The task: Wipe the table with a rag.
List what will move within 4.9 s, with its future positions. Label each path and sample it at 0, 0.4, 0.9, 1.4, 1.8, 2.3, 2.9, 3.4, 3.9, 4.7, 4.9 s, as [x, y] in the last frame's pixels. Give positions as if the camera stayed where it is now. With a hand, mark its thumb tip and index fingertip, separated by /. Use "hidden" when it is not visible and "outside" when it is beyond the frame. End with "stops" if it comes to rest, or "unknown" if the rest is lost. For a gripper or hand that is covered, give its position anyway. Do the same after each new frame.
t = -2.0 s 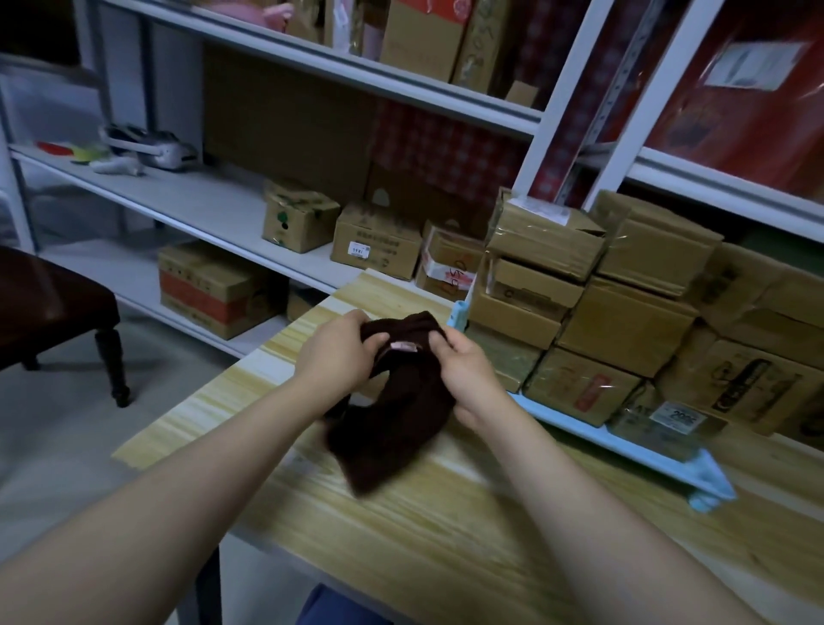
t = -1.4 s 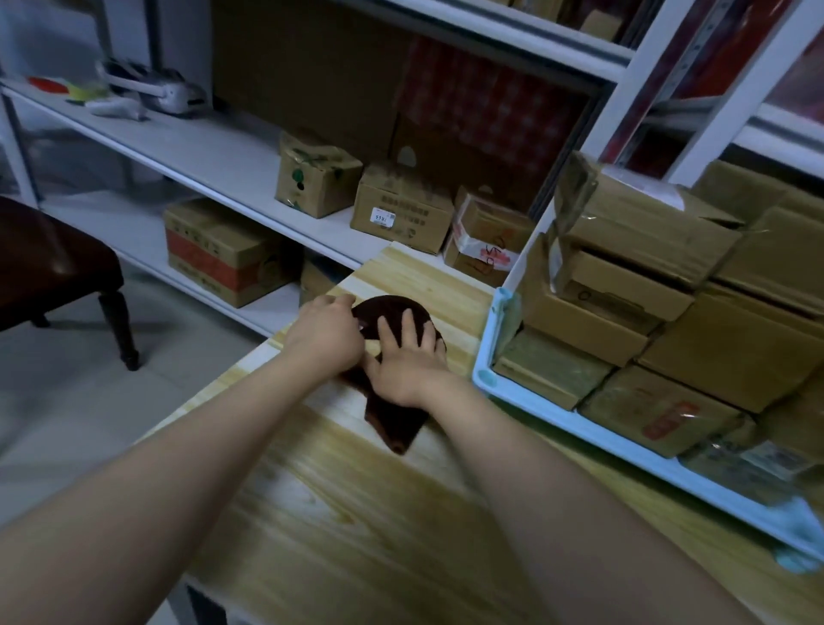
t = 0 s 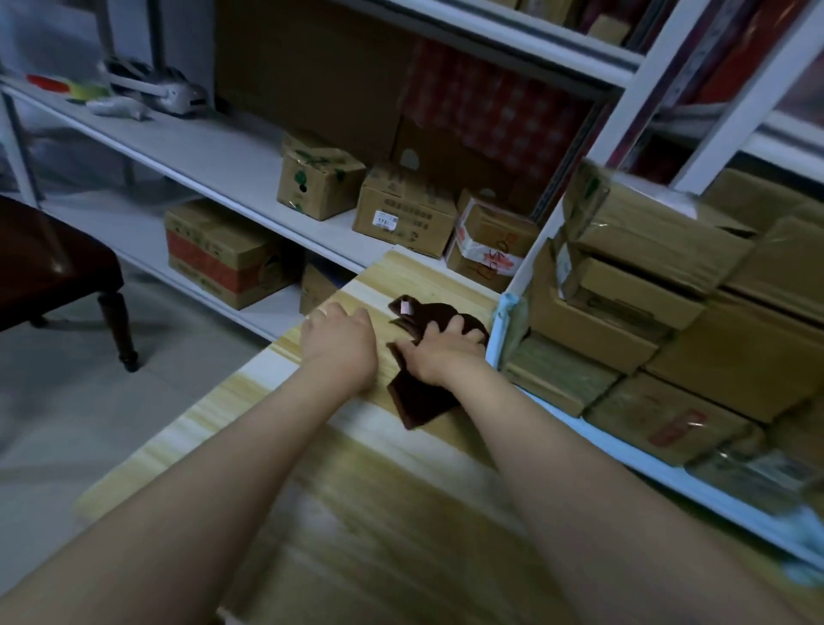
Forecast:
dark brown rag: [431, 361] [406, 417] [326, 452] [508, 497] [620, 527] outside outside outside [808, 523] outside outside
left hand: [353, 342]/[355, 316] [334, 407]/[324, 362] [255, 420]/[249, 367] [479, 469]/[463, 438] [506, 475]/[507, 429] [557, 537]/[538, 490] [679, 599]/[653, 539] outside outside outside/[822, 530] outside
right hand: [399, 338]/[434, 327] [368, 425]/[381, 356] [260, 482]/[251, 412] [482, 495]/[470, 456] [579, 498]/[589, 474] outside [676, 609]/[649, 555] outside [800, 525]/[779, 491] outside outside

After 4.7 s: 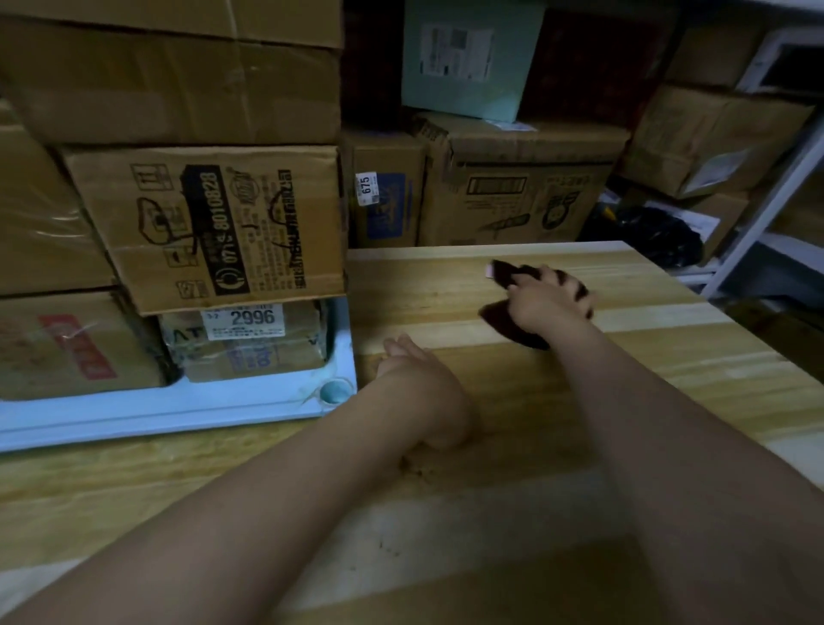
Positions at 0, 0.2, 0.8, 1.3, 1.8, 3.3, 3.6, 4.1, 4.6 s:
dark brown rag: [530, 303] [576, 321] [517, 284] [615, 312] [777, 425] [810, 531] [518, 494] [279, 598] [148, 623]
left hand: [466, 408]/[422, 336] [531, 388]/[472, 320] [568, 400]/[503, 319] [589, 400]/[507, 318] [583, 430]/[507, 362] [626, 472]/[570, 415] [447, 467]/[431, 408] [197, 511]/[217, 448] outside/[1, 536]
right hand: [517, 290]/[518, 278] [545, 304]/[568, 296] [506, 273]/[506, 260] [579, 307]/[600, 298] [711, 416]/[749, 411] [795, 544]/[787, 512] [507, 533]/[503, 484] [195, 615]/[197, 564] [59, 585]/[151, 480]

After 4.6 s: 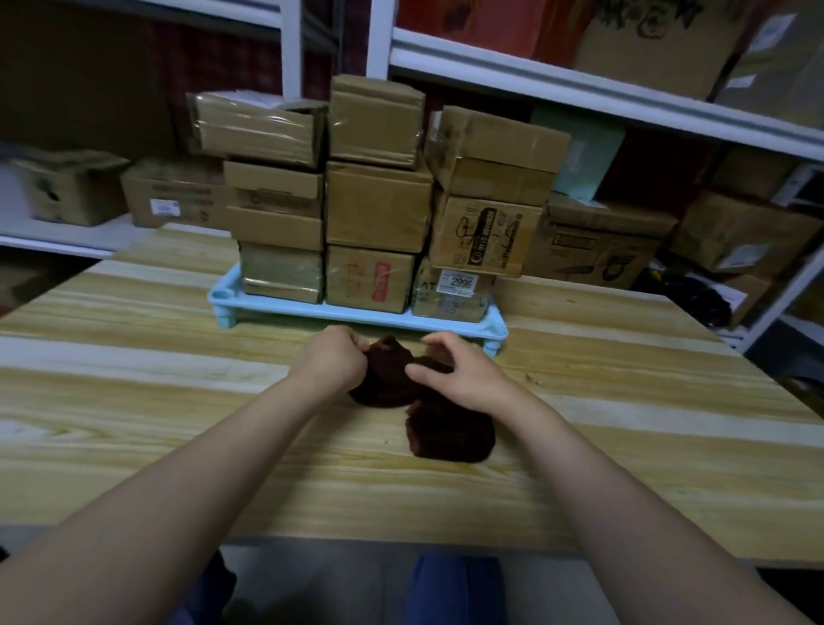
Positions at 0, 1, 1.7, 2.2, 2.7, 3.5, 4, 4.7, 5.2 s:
dark brown rag: [425, 399] [425, 388] [436, 356] [438, 361] [445, 356] [414, 382] [403, 414] [352, 412] [366, 399]
left hand: [353, 346]/[369, 348] [391, 319]/[400, 348] [377, 288]/[385, 291] [365, 320]/[375, 283] [401, 304]/[401, 286] [390, 310]/[383, 298] [385, 376]/[368, 371] [333, 314]/[332, 346] [360, 387]/[350, 369]
right hand: [404, 366]/[419, 345] [442, 318]/[424, 346] [491, 281]/[470, 283] [500, 278]/[478, 269] [497, 280]/[481, 261] [482, 318]/[479, 322] [466, 380]/[477, 388] [370, 370]/[349, 365] [380, 391]/[379, 379]

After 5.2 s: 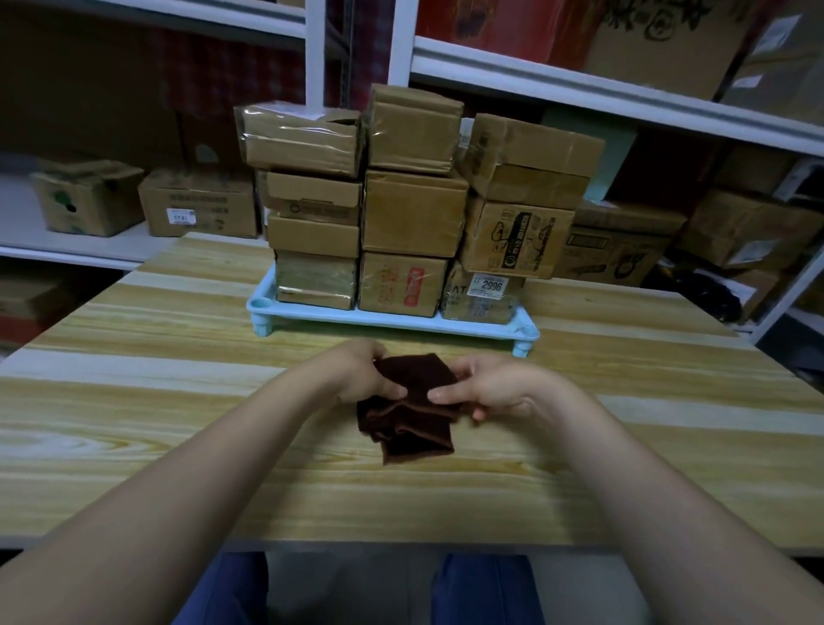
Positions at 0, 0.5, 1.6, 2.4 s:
dark brown rag: [409, 403] [412, 290] [401, 299] [402, 293]
left hand: [407, 392]/[393, 374] [395, 295]/[401, 273] [379, 307]/[378, 300] [355, 314]/[325, 310]
right hand: [426, 396]/[422, 383] [425, 301]/[426, 280] [426, 309]/[425, 296] [479, 329]/[513, 316]

